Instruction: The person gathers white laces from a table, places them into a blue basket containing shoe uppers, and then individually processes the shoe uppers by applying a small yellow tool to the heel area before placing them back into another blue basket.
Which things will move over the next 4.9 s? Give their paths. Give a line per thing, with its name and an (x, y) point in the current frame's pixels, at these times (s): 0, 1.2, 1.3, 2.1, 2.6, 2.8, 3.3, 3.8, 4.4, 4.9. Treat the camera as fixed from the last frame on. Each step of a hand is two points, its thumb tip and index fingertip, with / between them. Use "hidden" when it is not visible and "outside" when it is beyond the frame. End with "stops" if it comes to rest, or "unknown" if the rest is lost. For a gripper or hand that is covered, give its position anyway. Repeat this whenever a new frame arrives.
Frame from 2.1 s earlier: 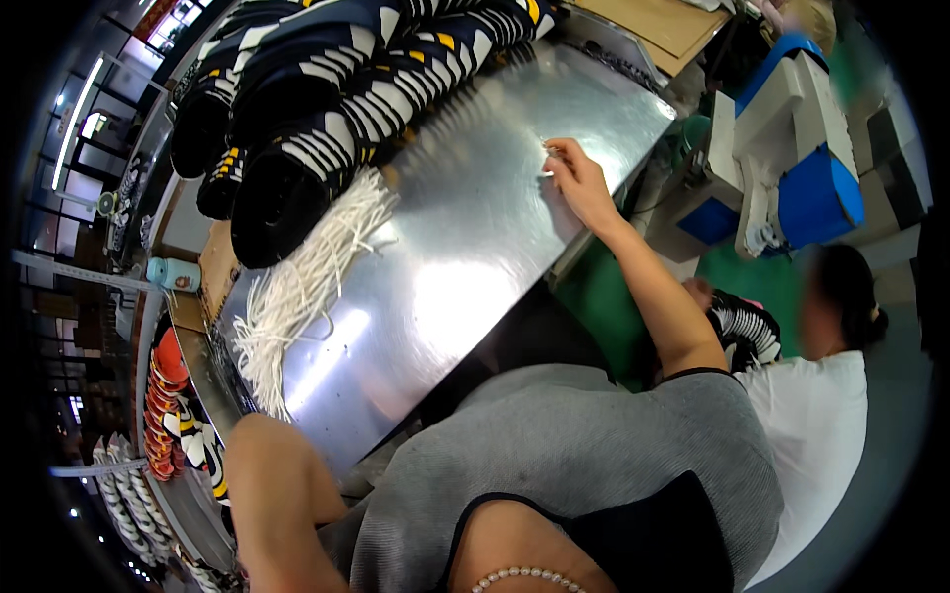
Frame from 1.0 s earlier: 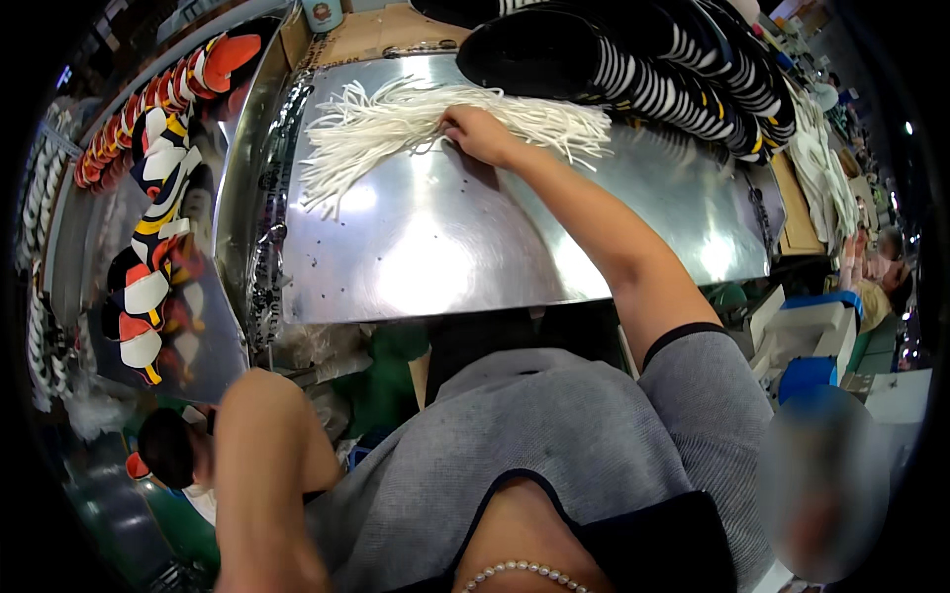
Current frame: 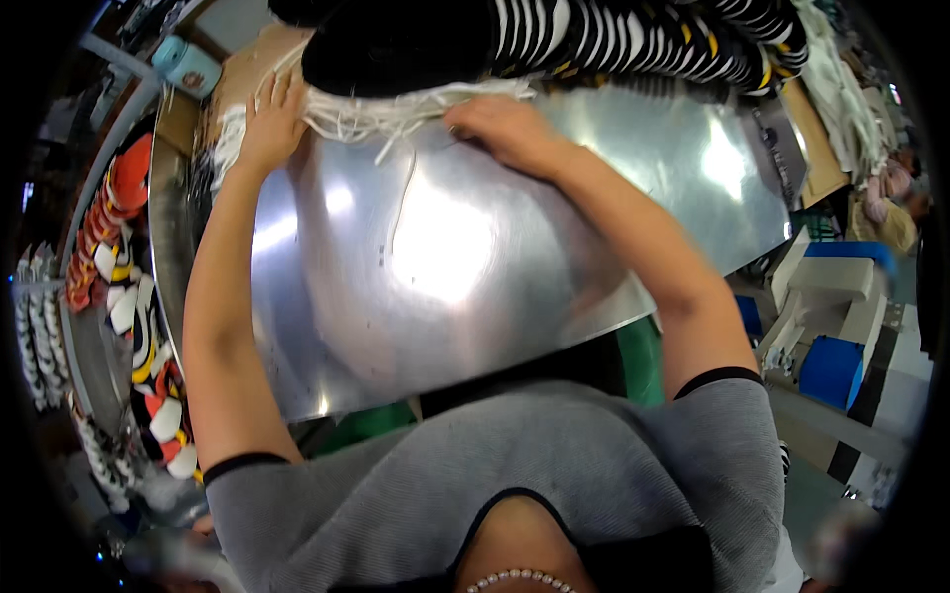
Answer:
wooden drawer: hidden (716, 273) (716, 278) (736, 331) (719, 274) (715, 244) (715, 258) stops
blue basket of shoe uppers: hidden (631, 533) (631, 533) (631, 533) (631, 533) (631, 533) (631, 533) (631, 533) (590, 549) (590, 533)
left hand: (301, 114)/(296, 78) (603, 305)/(616, 290) (605, 302)/(617, 291) (618, 305)/(630, 300) (674, 287)/(683, 262) (671, 283)/(676, 257) (670, 292)/(683, 270) (672, 273)/(693, 252) (596, 377)/(604, 373) (622, 279)/(658, 253)
right hand: (471, 136)/(452, 125) (719, 275)/(715, 273) (713, 278)/(711, 276) (743, 326)/(756, 319) (701, 269)/(698, 260) (689, 243)/(682, 228) (692, 406)/(688, 401) (527, 477)/(526, 478) (559, 479)/(541, 481) (565, 491)/(553, 483)

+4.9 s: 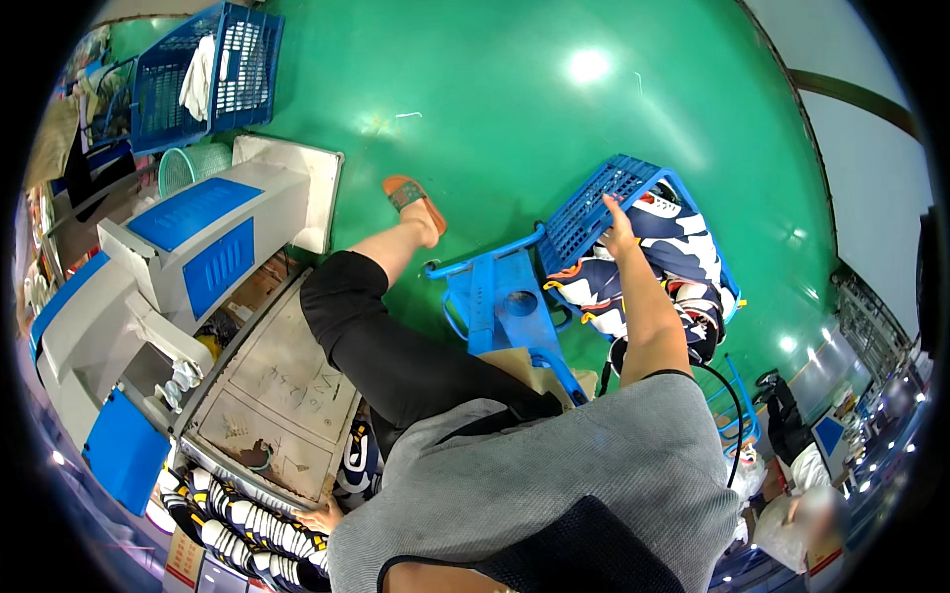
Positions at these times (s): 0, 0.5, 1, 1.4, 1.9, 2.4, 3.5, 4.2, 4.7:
blue basket of shoe uppers: (641, 259) (632, 212) (573, 151) (507, 82) stops
stack of nested shoe uppers: (601, 289) (601, 289) (601, 289) (601, 289) (601, 289) (601, 289) (601, 289) (467, 113) (469, 111)
left hand: (332, 460)/(301, 465) (335, 504)/(299, 518) (337, 505)/(299, 521) (335, 503)/(299, 519) (361, 375)/(362, 362) (413, 280)/(429, 276) (398, 292)/(409, 295) (355, 63)/(329, 17) (386, 73)/(371, 45)
right hand: (605, 195)/(603, 198) (625, 154)/(623, 155) (515, 90)/(512, 95) (419, 4)/(433, 5) (488, 193)/(482, 172) (488, 312)/(501, 308) (532, 233)/(547, 205) (508, 116)/(511, 77) (497, 113)/(493, 76)

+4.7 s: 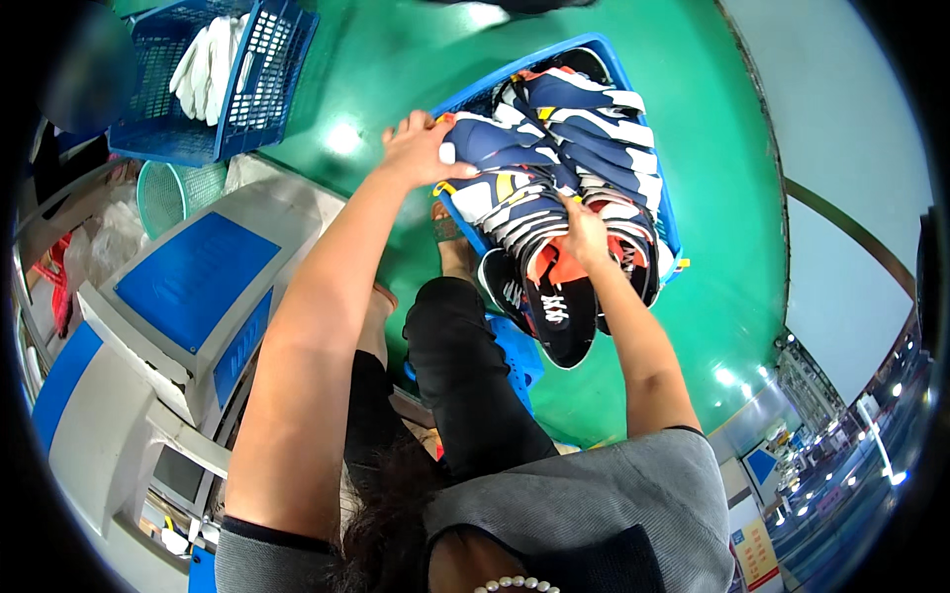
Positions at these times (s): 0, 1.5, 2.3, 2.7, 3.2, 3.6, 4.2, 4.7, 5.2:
stack of nested shoe uppers: (517, 208) (512, 582) (444, 444) (404, 452) (401, 499) (399, 482) (392, 464) (379, 480) (401, 544)
left hand: (467, 177)/(448, 126) (285, 563)/(333, 528) (318, 368)/(333, 353) (322, 376)/(317, 362) (361, 447)/(330, 419) (287, 444)/(274, 428) (232, 391)/(207, 395) (281, 438)/(266, 420) (390, 574)/(365, 555)
right hand: (557, 234)/(562, 194) (531, 588)/outside (437, 506)/(395, 477) (397, 498)/(362, 457) (379, 498)/(338, 458) (423, 456)/(379, 430) (428, 468)/(405, 423) (400, 475)/(366, 449) (372, 495)/(374, 471)

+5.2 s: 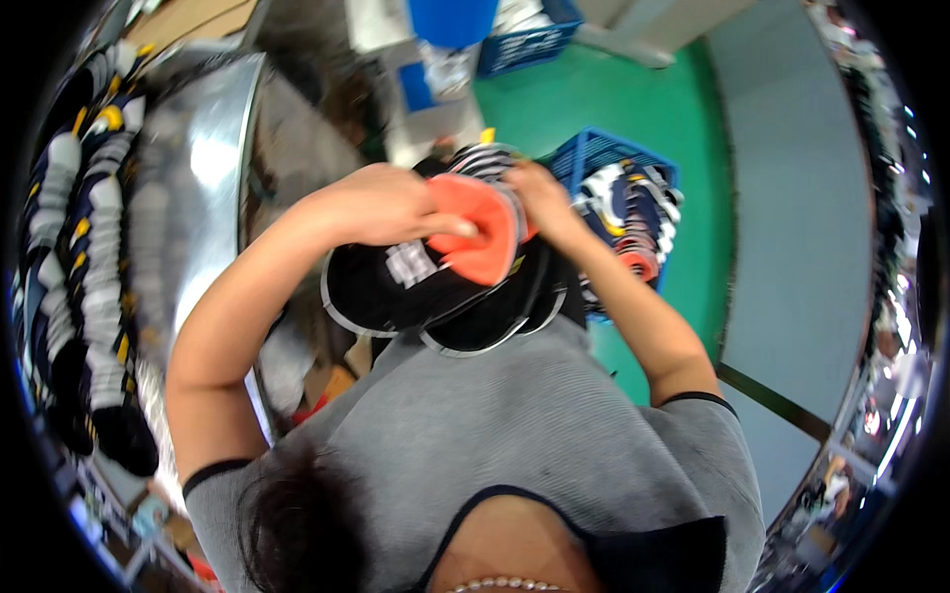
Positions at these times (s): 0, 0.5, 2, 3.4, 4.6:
stack of nested shoe uppers: (468, 245) (483, 238) (514, 236) stops
laced shoe upper with yellow tab: (416, 259) (462, 229) (311, 213) (379, 168) (307, 172)
laced shoe upper with yellow tab: hidden hidden (468, 166) (460, 137) (342, 121)
laced shoe upper with yellow tab: hidden hidden hidden (522, 233) (474, 133)
left hand: (465, 230)/(395, 229) (544, 210)/(540, 227) (349, 161)/(378, 161) (464, 164)/(445, 147) (371, 124)/(362, 116)
right hand: (514, 173)/(503, 181) (551, 189)/(536, 179) (517, 107)/(514, 97) (504, 95)/(491, 104) (520, 78)/(510, 85)

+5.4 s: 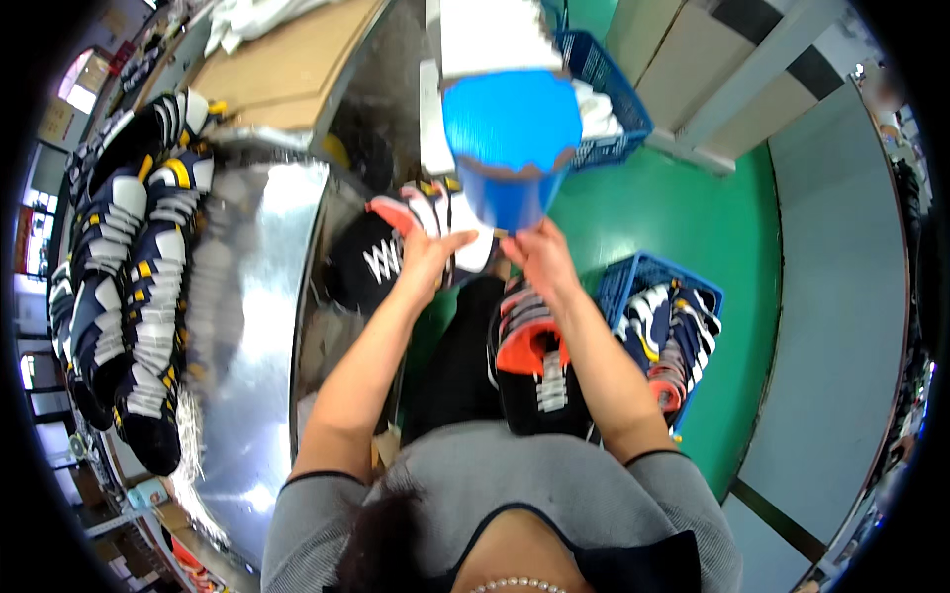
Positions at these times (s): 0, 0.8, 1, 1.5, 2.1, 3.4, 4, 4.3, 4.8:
laced shoe upper with yellow tab: (393, 252) (164, 303) (200, 255) (203, 279) (203, 279) (203, 279) (203, 279) (203, 279) hidden
laced shoe upper with yellow tab: (430, 225) (160, 245) (208, 200) (210, 222) (210, 222) (210, 222) (210, 222) (210, 222) hidden
laced shoe upper with yellow tab: (463, 230) (153, 226) (212, 180) (221, 187) (221, 187) (221, 187) (221, 187) (221, 187) hidden
laced shoe upper with yellow tab: hidden (538, 353) (543, 353) (550, 289) (430, 309) (414, 330) (436, 249) (389, 275) (183, 336)
laced shoe upper with yellow tab: hidden hidden hidden (594, 239) (512, 309) (450, 309) (469, 242) (424, 253) (176, 282)
left hand: (472, 237)/(467, 219) (169, 239)/(163, 229) (217, 195)/(210, 192) (425, 338)/(458, 300) (442, 284)/(458, 266) (449, 301)/(452, 289) (472, 216)/(481, 212) (419, 233)/(429, 225) (194, 258)/(185, 255)
right hand: (520, 226)/(524, 227) (539, 315)/(540, 293) (542, 321)/(547, 293) (579, 257)/(634, 238) (577, 250)/(565, 248) (489, 256)/(487, 252) (520, 210)/(522, 215) (538, 295)/(533, 249) (595, 289)/(595, 253)

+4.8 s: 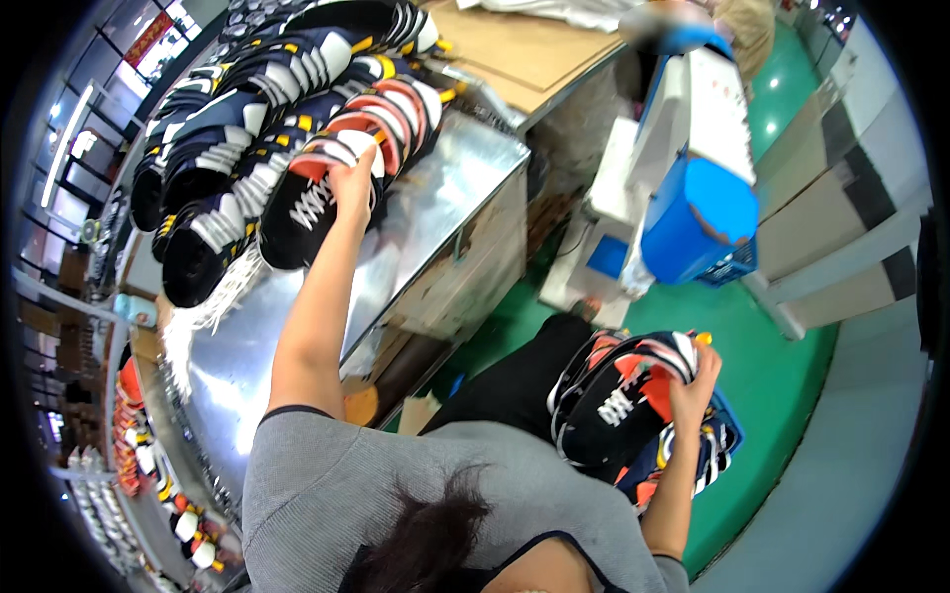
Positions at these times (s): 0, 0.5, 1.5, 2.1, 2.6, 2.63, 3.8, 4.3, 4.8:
laced shoe upper with yellow tab: (315, 200) (350, 179) (350, 179) (350, 179) (350, 179) (350, 179) hidden hidden hidden
laced shoe upper with yellow tab: (344, 153) (378, 139) (378, 139) (378, 139) (378, 139) (378, 139) hidden hidden hidden
laced shoe upper with yellow tab: (623, 403) (579, 362) (612, 259) (566, 309) (588, 262) (587, 263) (318, 196) (317, 217) (317, 217)
laced shoe upper with yellow tab: (661, 363) (627, 338) (610, 334) (609, 318) (610, 281) (611, 281) (348, 147) (345, 166) (345, 166)
laced shoe upper with yellow tab: hidden hidden (591, 400) (591, 400) (591, 400) (591, 400) (611, 386) (546, 351) (605, 278)
laced shoe upper with yellow tab: hidden hidden hidden hidden hidden hidden (658, 351) (609, 365) (616, 371)
left hand: (376, 147)/(365, 138) (506, 307)/(519, 291) (639, 274)/(634, 270) (612, 319)/(607, 309) (624, 260)/(627, 263) (621, 254)/(627, 263) (389, 155)/(354, 136) (616, 313)/(637, 328) (631, 292)/(627, 292)
right hand: (680, 373)/(695, 344) (621, 346)/(682, 330) (651, 291)/(651, 292) (664, 310)/(659, 304) (656, 282)/(657, 282) (657, 280)/(657, 279) (682, 372)/(702, 352) (638, 350)/(687, 316) (647, 311)/(651, 307)

